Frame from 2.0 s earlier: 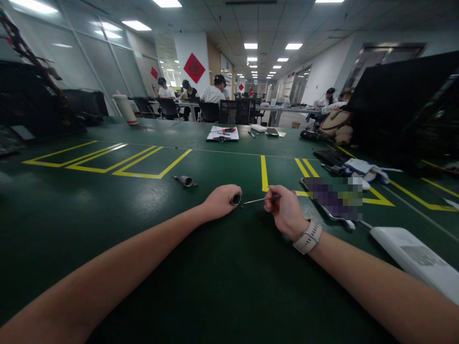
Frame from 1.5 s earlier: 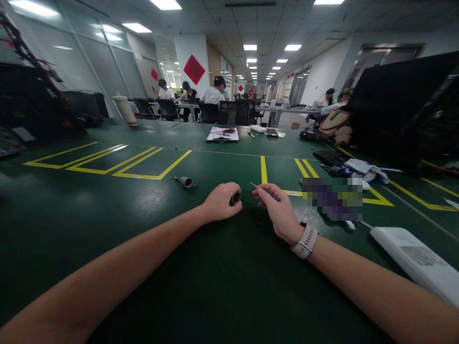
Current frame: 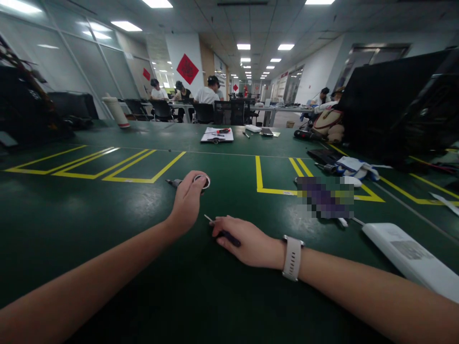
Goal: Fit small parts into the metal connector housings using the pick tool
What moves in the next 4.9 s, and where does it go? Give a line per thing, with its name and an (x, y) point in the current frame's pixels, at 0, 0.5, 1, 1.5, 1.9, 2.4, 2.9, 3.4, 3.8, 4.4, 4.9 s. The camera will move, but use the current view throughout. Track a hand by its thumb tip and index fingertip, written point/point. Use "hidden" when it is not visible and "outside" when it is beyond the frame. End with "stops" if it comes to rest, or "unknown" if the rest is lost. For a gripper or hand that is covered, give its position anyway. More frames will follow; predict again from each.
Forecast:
round metal connector housing: (203, 182) (198, 221) (221, 244) (232, 222) (232, 236) (240, 253) (238, 260) (237, 259) (238, 240) (241, 240) (242, 237)
purple-handled pick tool: (224, 232) (222, 322) (288, 263) (299, 287) outside (289, 322) (273, 314) (264, 296) (302, 291) (305, 304) (307, 312)
left hand: (203, 179)/(208, 184) (208, 225)/(210, 217) (229, 253)/(229, 233) (243, 228)/(241, 215) (238, 242)/(238, 222) (245, 262)/(250, 240) (240, 261)/(250, 249) (245, 258)/(248, 245) (245, 250)/(239, 228) (246, 246)/(244, 229) (244, 241)/(247, 230)
right hand: (221, 245)/(212, 242) outside (275, 259)/(260, 264) (272, 267)/(286, 317) (275, 318)/outside (268, 307)/(263, 318) (256, 305)/(254, 318) (266, 312)/(262, 324) (274, 273)/(272, 317) (273, 284)/(274, 327) (265, 299)/(271, 325)

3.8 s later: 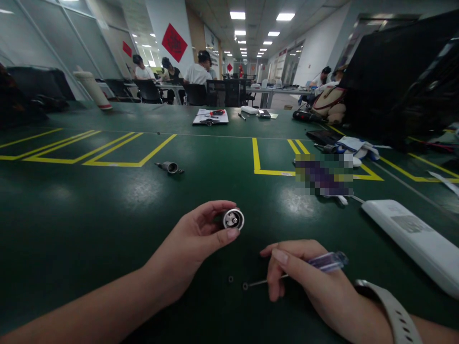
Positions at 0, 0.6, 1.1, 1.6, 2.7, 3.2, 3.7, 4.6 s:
round metal connector housing: (233, 220) (237, 219) (238, 217) (238, 217) (237, 217) (244, 236) (248, 250) (235, 227)
purple-handled pick tool: (305, 269) (308, 282) (310, 289) (325, 305) (324, 324) (313, 337) (306, 328) (296, 292)
small metal ring: (245, 286) (245, 286) (246, 284) hidden (257, 280) hidden hidden hidden
left hand: (241, 230)/(234, 208) (243, 225)/(240, 208) (240, 220)/(243, 209) (240, 220)/(243, 211) (240, 224)/(237, 211) (250, 244)/(248, 223) (253, 255)/(257, 235) (241, 233)/(241, 213)
right hand: (274, 252)/(272, 296) (272, 263)/(274, 305) (264, 279)/(271, 304) (276, 284)/(259, 298) (276, 294)/(267, 310) (276, 293)/(263, 295) (271, 283)/(262, 289) (261, 290)/(249, 296)

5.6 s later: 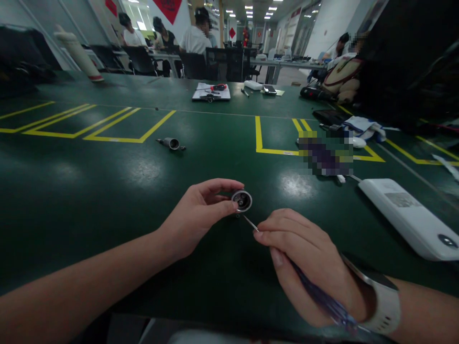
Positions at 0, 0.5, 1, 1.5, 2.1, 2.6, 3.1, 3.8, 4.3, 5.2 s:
round metal connector housing: (242, 202) (237, 193) (239, 195) (240, 198) (243, 203) (241, 199) (244, 203) (243, 211) (242, 212) (227, 149)
purple-handled pick tool: (301, 277) (284, 232) (294, 234) (301, 270) (284, 238) (271, 287) (293, 283) (286, 280) (282, 280) (265, 149)
small metal ring: (240, 214) (237, 217) (246, 230) (236, 226) (236, 226) (236, 220) hidden hidden hidden hidden
left hand: (245, 205)/(244, 188) (239, 196)/(235, 183) (241, 199)/(239, 187) (242, 198)/(243, 186) (245, 202)/(246, 190) (244, 199)/(246, 188) (246, 206)/(249, 190) (247, 209)/(252, 203) (244, 210)/(250, 202) (238, 155)/(231, 148)
right hand: (276, 256)/(251, 245) (261, 224)/(249, 228) (268, 231)/(259, 247) (273, 248)/(255, 247) (262, 231)/(250, 243) (251, 264)/(249, 268) (271, 253)/(251, 246) (264, 248)/(251, 253) (260, 248)/(250, 250) (254, 142)/(250, 151)

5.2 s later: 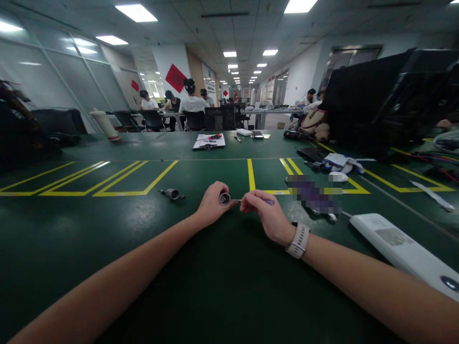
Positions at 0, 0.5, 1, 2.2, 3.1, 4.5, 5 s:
round metal connector housing: (224, 198) (225, 202) (228, 206) (229, 210) stops
purple-handled pick tool: (256, 201) (252, 211) (252, 207) (255, 217) (253, 210) (254, 214) (253, 210)
left hand: (235, 202)/(228, 197) (235, 206)/(229, 206) (235, 208)/(232, 210) (234, 212)/(233, 213) stops
right hand: (246, 196)/(243, 203) (238, 210)/(233, 215) (243, 204)/(240, 214) (245, 214)/(242, 220) (251, 205)/(249, 210) (244, 212)/(242, 217) (248, 206)/(246, 213)

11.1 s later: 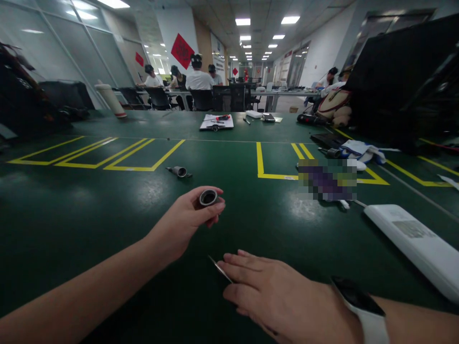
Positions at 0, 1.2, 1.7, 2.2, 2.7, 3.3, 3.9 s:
round metal connector housing: (208, 199) (240, 232) (242, 234) (244, 237) (245, 238) (245, 239) (249, 245)
purple-handled pick tool: (224, 273) (314, 278) (326, 313) (314, 264) (317, 281) (308, 303) (301, 316)
small metal ring: hidden (259, 273) (260, 270) (262, 269) (263, 277) (250, 260) hidden
left hand: (227, 204)/(223, 194) (245, 236)/(247, 217) (249, 239)/(250, 219) (250, 243)/(252, 223) (250, 245)/(253, 224) (251, 245)/(253, 224) (255, 254)/(258, 234)
right hand: (240, 311)/(222, 298) (281, 264)/(287, 297) (291, 295)/(282, 309) (289, 253)/(293, 285) (284, 264)/(293, 301) (278, 296)/(270, 305) (269, 297)/(262, 296)

